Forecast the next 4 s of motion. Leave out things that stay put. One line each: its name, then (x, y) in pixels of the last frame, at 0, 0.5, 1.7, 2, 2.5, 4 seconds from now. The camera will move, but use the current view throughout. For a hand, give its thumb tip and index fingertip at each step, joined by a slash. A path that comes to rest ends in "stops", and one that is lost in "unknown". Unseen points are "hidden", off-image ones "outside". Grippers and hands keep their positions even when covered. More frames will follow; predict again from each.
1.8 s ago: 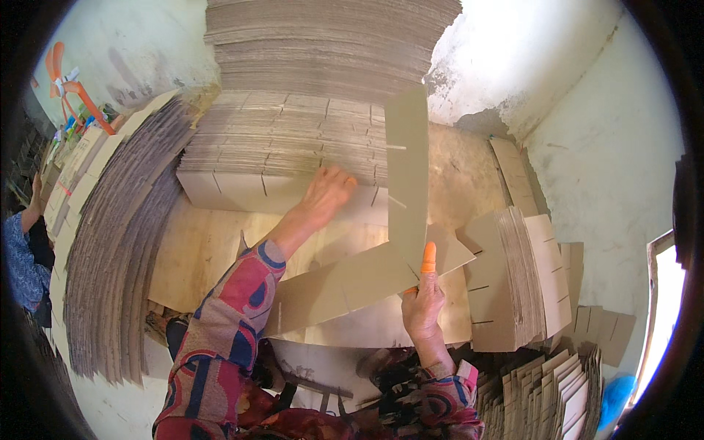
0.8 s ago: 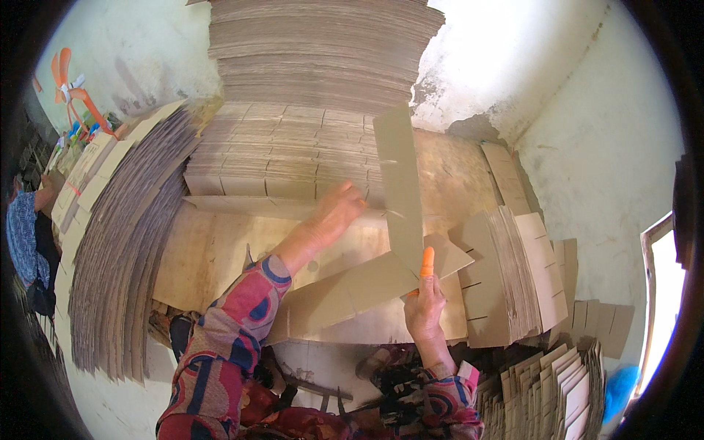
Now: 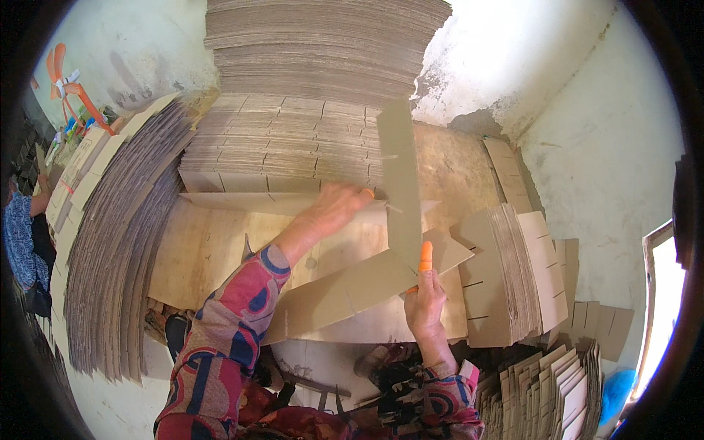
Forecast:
short slotted cardboard strip: (401, 189) (404, 210) (401, 203) (408, 207) (410, 228) (406, 290)
long slotted cardboard strip: (352, 288) (349, 294) (353, 305) (356, 308) (356, 316) (332, 329)
long slotted cardboard strip: (295, 203) (320, 232) (348, 261) (351, 263) (351, 269) (313, 273)
long slotted cardboard strip: hidden (289, 196) (291, 197) (291, 198) (305, 203) (301, 237)
left hand: (356, 205)/(363, 199) (381, 236)/(385, 226) (343, 189)/(344, 188) (347, 190)/(350, 189) (366, 202)/(369, 201) (312, 339)/(311, 297)
right hand: (413, 281)/(427, 246) (410, 291)/(424, 252) (418, 302)/(431, 268) (422, 311)/(431, 275) (420, 317)/(435, 278) (494, 308)/(514, 290)

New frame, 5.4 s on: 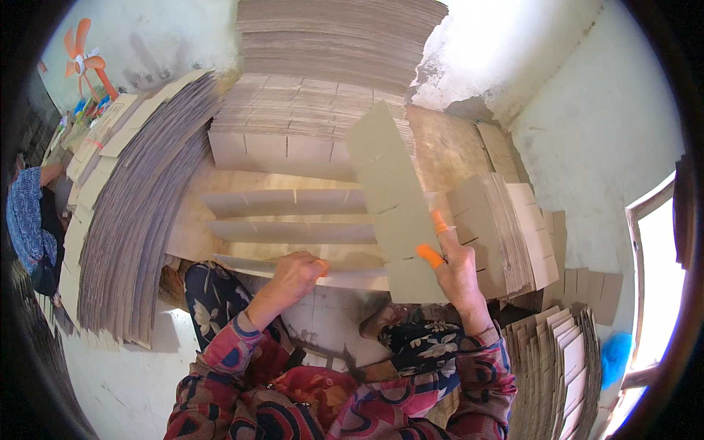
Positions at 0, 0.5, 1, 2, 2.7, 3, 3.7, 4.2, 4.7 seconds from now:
long slotted cardboard strip: (330, 275) (337, 275) (339, 275) (340, 276) (341, 278) (341, 277) (341, 272) (347, 272) (340, 271)
short slotted cardboard strip: (394, 203) (388, 208) (383, 208) (385, 214) (379, 217) (365, 222) (363, 226) (368, 237) (368, 237)
left hand: (317, 273)/(324, 268) (328, 272)/(329, 266) (325, 270)/(333, 262) (327, 271)/(327, 269) (325, 273)/(333, 267) (328, 271)/(330, 271) (328, 270)/(332, 268) (330, 277)/(328, 254) (312, 275)/(309, 255)
right hand: (423, 252)/(440, 213) (414, 252)/(425, 214) (405, 252)/(419, 215) (412, 260)/(425, 222) (412, 264)/(416, 225) (400, 265)/(396, 228) (387, 257)/(384, 242) (484, 246)/(498, 231) (501, 257)/(506, 249)

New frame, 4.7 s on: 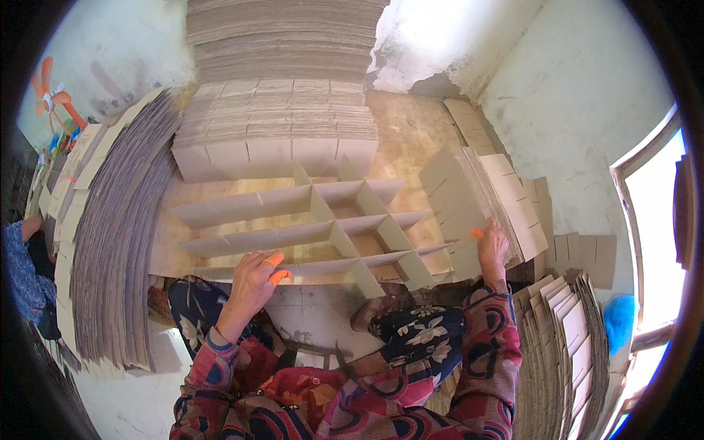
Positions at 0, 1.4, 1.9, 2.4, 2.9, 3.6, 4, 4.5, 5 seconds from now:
long slotted cardboard strip: (313, 268) (295, 275) (293, 276) (295, 270) (298, 270) (299, 270) (291, 271) (254, 274) (254, 277)
long slotted cardboard strip: (306, 234) (306, 234) (306, 234) (290, 224) (286, 229) stops
long slotted cardboard strip: (290, 200) (290, 200) (290, 200) (275, 189) (271, 196) stops
short slotted cardboard strip: (334, 229) (334, 229) (334, 229) (328, 213) stops
short slotted cardboard strip: (453, 203) (287, 221) (279, 229) (283, 225) (284, 236) stops
short slotted cardboard strip: hidden hidden hidden hidden (444, 205) (479, 187) (358, 174) (232, 212) (225, 213)
left hand: (286, 276)/(280, 256) (271, 272)/(273, 267) (271, 273)/(275, 269) (269, 270)/(273, 263) (269, 276)/(262, 250) (257, 278)/(249, 254) (252, 278)/(243, 255) (242, 273)/(235, 258) (238, 269)/(239, 270)
right hand: (484, 232)/(488, 223) (315, 244)/(305, 204) (294, 253)/(290, 215) (305, 260)/(295, 225) (445, 226)/(453, 207) (496, 226)/(507, 218) (396, 229)/(419, 180) (273, 252)/(269, 201) (263, 247)/(252, 199)

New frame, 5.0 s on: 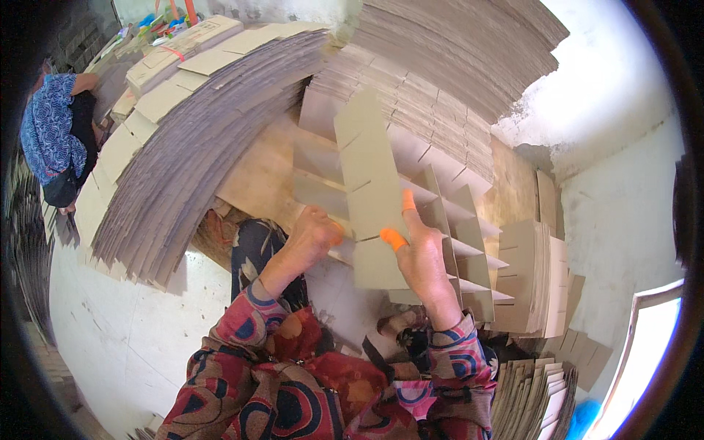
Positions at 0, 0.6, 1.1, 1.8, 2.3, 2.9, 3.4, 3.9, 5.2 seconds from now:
long slotted cardboard strip: (347, 253) (423, 272) (428, 272) hidden hidden hidden hidden hidden hidden
long slotted cardboard strip: (333, 200) (333, 200) (393, 217) hidden hidden hidden hidden hidden hidden
long slotted cardboard strip: (327, 164) (327, 164) (383, 177) hidden hidden hidden hidden hidden hidden
short slotted cardboard strip: (394, 230) (394, 230) (398, 208) hidden hidden hidden hidden hidden hidden
short slotted cardboard strip: (371, 187) (353, 196) (350, 193) hidden hidden hidden hidden hidden hidden
assembled cardboard divider grid: hidden hidden hidden (389, 215) (331, 159) (177, 85) hidden hidden hidden
short slotted cardboard strip: hidden hidden hidden hidden hidden hidden (515, 266) (513, 270) (495, 203)
long slotted cardboard strip: hidden hidden hidden hidden hidden hidden (402, 152) (402, 152) (389, 144)
left hand: (333, 239)/(334, 240) (341, 236)/(346, 236) (344, 237)/(346, 235) (367, 210)/(387, 186) (367, 205)/(373, 187) (239, 182)/(228, 159) (290, 250)/(285, 239) (291, 247)/(285, 238) (429, 168)/(435, 149)
right hand: (393, 236)/(411, 190) (371, 241)/(381, 201) (355, 257)/(370, 221) (412, 257)/(425, 239) (458, 252)/(471, 233) (506, 294)/(514, 286) (515, 301)/(536, 298) (520, 298)/(527, 301) (493, 241)/(510, 233)

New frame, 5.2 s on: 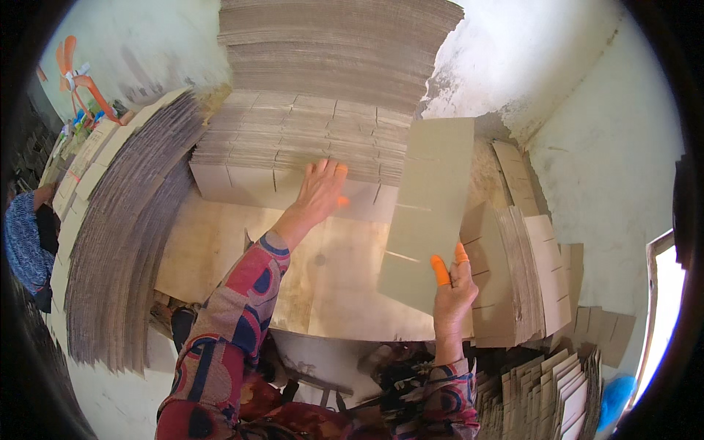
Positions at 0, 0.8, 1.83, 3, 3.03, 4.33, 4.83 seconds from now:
short slotted cardboard strip: (429, 214) (434, 185) (436, 189) (414, 194) (410, 193) (405, 197) (404, 206)
long slotted cardboard strip: (288, 187) (297, 206) (307, 223) (319, 266) (314, 268) (350, 283) (344, 297)
long slotted cardboard strip: hidden hidden hidden (303, 193) (303, 193) (305, 204) (335, 253)
left hand: (343, 197)/(341, 173) (342, 218)/(345, 216) (355, 235)/(361, 230) (370, 293)/(381, 262) (364, 298)/(372, 261) (366, 210)/(374, 207) (344, 226)/(342, 194)
right hand: (437, 262)/(458, 245) (435, 252)/(460, 233) (437, 253)/(463, 234) (413, 274)/(433, 242) (412, 275)/(433, 242) (410, 283)/(424, 246) (417, 294)/(430, 260)

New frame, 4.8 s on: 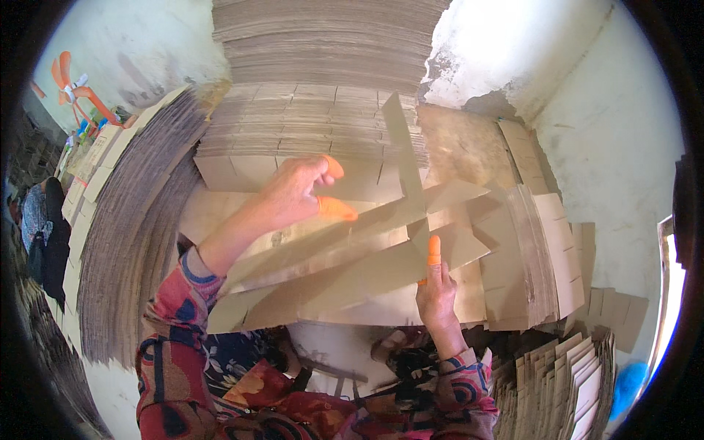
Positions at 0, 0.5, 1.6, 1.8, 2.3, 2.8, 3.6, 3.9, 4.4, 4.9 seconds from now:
short slotted cardboard strip: (409, 187) (410, 185) (423, 199) (423, 205) (425, 221) (418, 241) (424, 256) (429, 261) stops
long slotted cardboard strip: (352, 282) (363, 277) (371, 292) (370, 300) (372, 309) (367, 314) (368, 314) (365, 310) (366, 313) (363, 308)
long slotted cardboard strip: (341, 238) (357, 236) (367, 247) (366, 253) (370, 264) (363, 278) (347, 280) (348, 269) stops
long slotted cardboard strip: (269, 173) (297, 173) (310, 184) (310, 190) (323, 209) (310, 224) (326, 236) stops
short slotted cardboard strip: hidden hidden hidden hidden hidden hidden (496, 251) (496, 251) (496, 251) (524, 245)
left hand: (347, 209)/(343, 177) (346, 170)/(347, 153) (368, 172)/(374, 169) (365, 181)/(376, 178) (366, 198)/(379, 192) (362, 219)/(367, 216) (288, 294)/(288, 275) (280, 271)/(279, 257) (288, 323)/(291, 306) (300, 322)/(297, 300)
right hand: (427, 277)/(438, 241) (426, 277)/(437, 238) (433, 295)/(446, 258) (436, 299)/(449, 263) (443, 314)/(451, 272) (439, 315)/(446, 277) (453, 299)/(449, 269) (455, 301)/(456, 269) (515, 286)/(530, 270) (537, 280)/(546, 277)

